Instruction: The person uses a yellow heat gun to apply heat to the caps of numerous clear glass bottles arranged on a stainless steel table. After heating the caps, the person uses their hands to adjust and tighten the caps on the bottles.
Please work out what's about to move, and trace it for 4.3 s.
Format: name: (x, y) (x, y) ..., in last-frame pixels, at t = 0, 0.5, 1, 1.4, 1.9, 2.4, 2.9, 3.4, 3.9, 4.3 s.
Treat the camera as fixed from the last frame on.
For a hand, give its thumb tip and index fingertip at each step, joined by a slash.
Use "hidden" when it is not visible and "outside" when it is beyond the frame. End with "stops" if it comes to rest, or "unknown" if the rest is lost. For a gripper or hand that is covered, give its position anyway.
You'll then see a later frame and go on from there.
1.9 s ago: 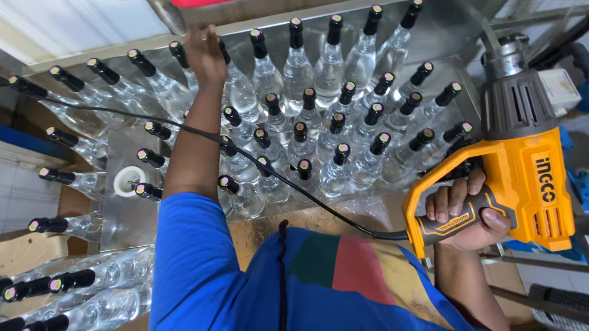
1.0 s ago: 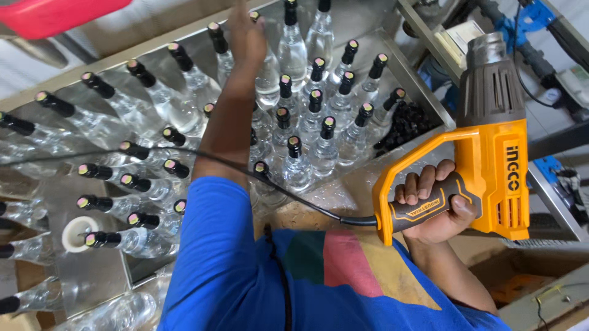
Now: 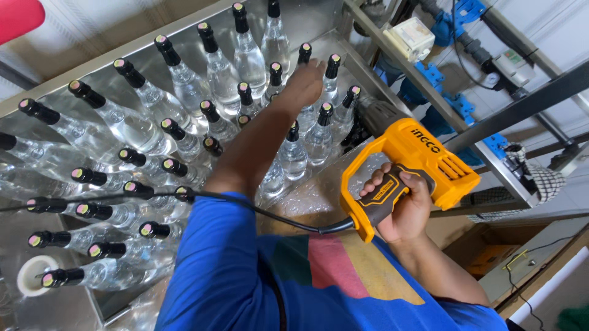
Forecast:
yellow heat gun: (416, 161) (425, 148) (397, 189) (451, 227) (403, 221) (214, 268) outside outside outside outside
left hand: (327, 72)/(323, 62) (308, 43)/(313, 47) (276, 127)/(265, 118) (276, 136)/(270, 134) (190, 286)/(205, 248) outside unknown
right hand: (402, 180)/(385, 176) (409, 167)/(391, 162) (394, 212)/(373, 208) (427, 261)/(407, 242) (409, 238)/(389, 235) (231, 288)/(227, 297) outside outside outside outside

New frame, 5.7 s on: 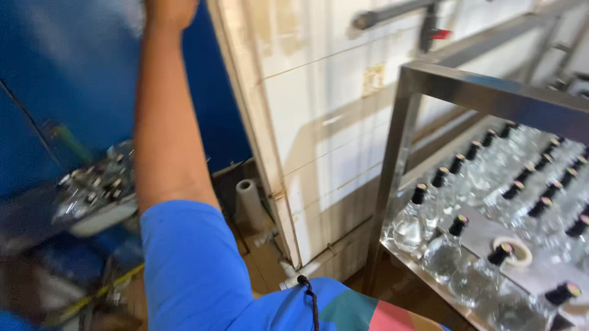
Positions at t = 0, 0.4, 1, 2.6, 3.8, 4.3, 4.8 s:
clear glass bottle with black cap: hidden hidden hidden outside outside outside (552, 197)
clear glass bottle with black cap: hidden hidden hidden outside outside outside (548, 179)

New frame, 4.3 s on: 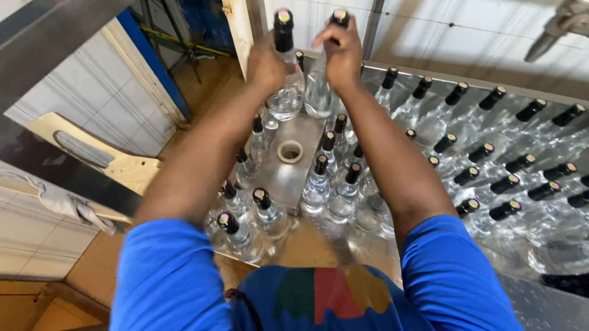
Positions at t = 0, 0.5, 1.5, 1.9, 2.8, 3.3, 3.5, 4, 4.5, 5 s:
clear glass bottle with black cap: (285, 78) (287, 88) (373, 117) (373, 117) hidden hidden hidden hidden hidden hidden
clear glass bottle with black cap: (324, 74) (316, 88) (330, 103) (330, 103) (330, 103) (330, 103) hidden hidden hidden hidden
clear glass bottle with black cap: (579, 250) (579, 250) (579, 250) (576, 249) (297, 111) (298, 113) (299, 113) (292, 107) hidden hidden
clear glass bottle with black cap: (451, 221) (451, 221) (451, 221) (451, 221) (451, 221) (439, 226) (457, 231) (275, 150) (272, 131) (286, 161)
left hand: (307, 69)/(291, 36) (304, 73)/(288, 43) (396, 197)/(401, 177) (451, 261)/(454, 240) (315, 99)/(292, 76) (303, 93)/(284, 80) (304, 109)/(277, 88) (259, 153)/(263, 136) (272, 151)/(258, 132) (391, 207)/(382, 183)
right hand: (322, 35)/(311, 37) (320, 66)/(312, 66) outside outside (483, 202)/(512, 195) (452, 204)/(459, 203) (459, 215)/(474, 213) (258, 132)/(263, 123) (374, 181)/(393, 158) (515, 189)/(568, 180)

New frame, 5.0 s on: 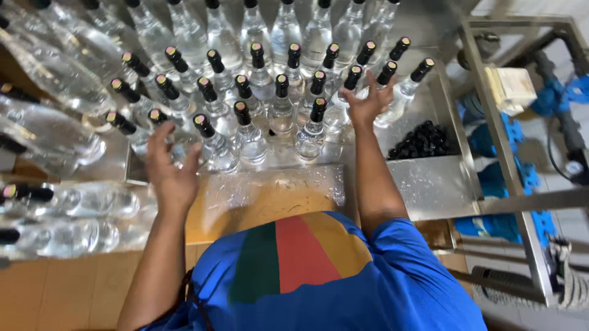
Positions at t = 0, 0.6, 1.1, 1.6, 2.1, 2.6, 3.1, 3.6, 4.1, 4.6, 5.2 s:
clear glass bottle with black cap: (339, 108) (343, 109) (356, 165) (164, 214) (131, 239) outside (7, 149) (26, 156) (23, 168) stops
clear glass bottle with black cap: (372, 99) (372, 103) (379, 144) (119, 174) (64, 129) (51, 120) (49, 114) (74, 126) stops
clear glass bottle with black cap: hidden hidden hidden hidden hidden hidden hidden hidden hidden (322, 110) (329, 125)
left hand: (200, 149)/(173, 127) (320, 143)/(320, 128) (346, 192)/(339, 135) (160, 222)/(142, 216) (125, 248)/(113, 232) outside (7, 144)/outside (33, 142)/outside (247, 167)/(242, 150) (325, 151)/(324, 137) (355, 130)/(346, 124)
right hand: (336, 86)/(370, 62) (346, 85)/(376, 70) (347, 147)/(378, 158) (109, 188)/(91, 172) (33, 120)/(35, 138) (41, 113)/(17, 109) (14, 138)/(28, 82) (118, 149)/(110, 122) (299, 153)/(327, 119) (339, 122)/(346, 109) (380, 103)/(385, 105)

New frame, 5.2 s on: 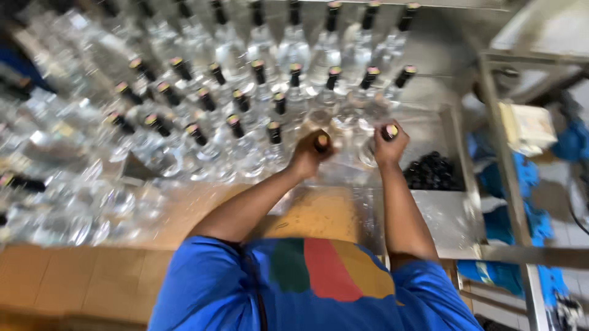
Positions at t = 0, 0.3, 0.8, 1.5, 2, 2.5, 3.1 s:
clear glass bottle with black cap: (319, 138) (237, 214) (90, 225) (76, 227) stops
clear glass bottle with black cap: (377, 144) (328, 173) (115, 183) (118, 173) stops
clear glass bottle with black cap: hidden hidden hidden (325, 98) (325, 98) (330, 140) (161, 221)
clear glass bottle with black cap: hidden hidden hidden (349, 93) (357, 101) (344, 139) (173, 212)
left hand: (342, 146)/(334, 139) (253, 222)/(244, 209) (105, 212)/(93, 213) (92, 226)/(31, 252) (296, 183)/(292, 167) (244, 211)/(240, 202) (184, 237)/(155, 213)
right hand: (374, 122)/(379, 124) (312, 165)/(320, 163) (87, 178)/(97, 177) (357, 118)/(357, 114) (338, 79)/(358, 52) (313, 127)/(330, 108) (153, 226)/(136, 200)

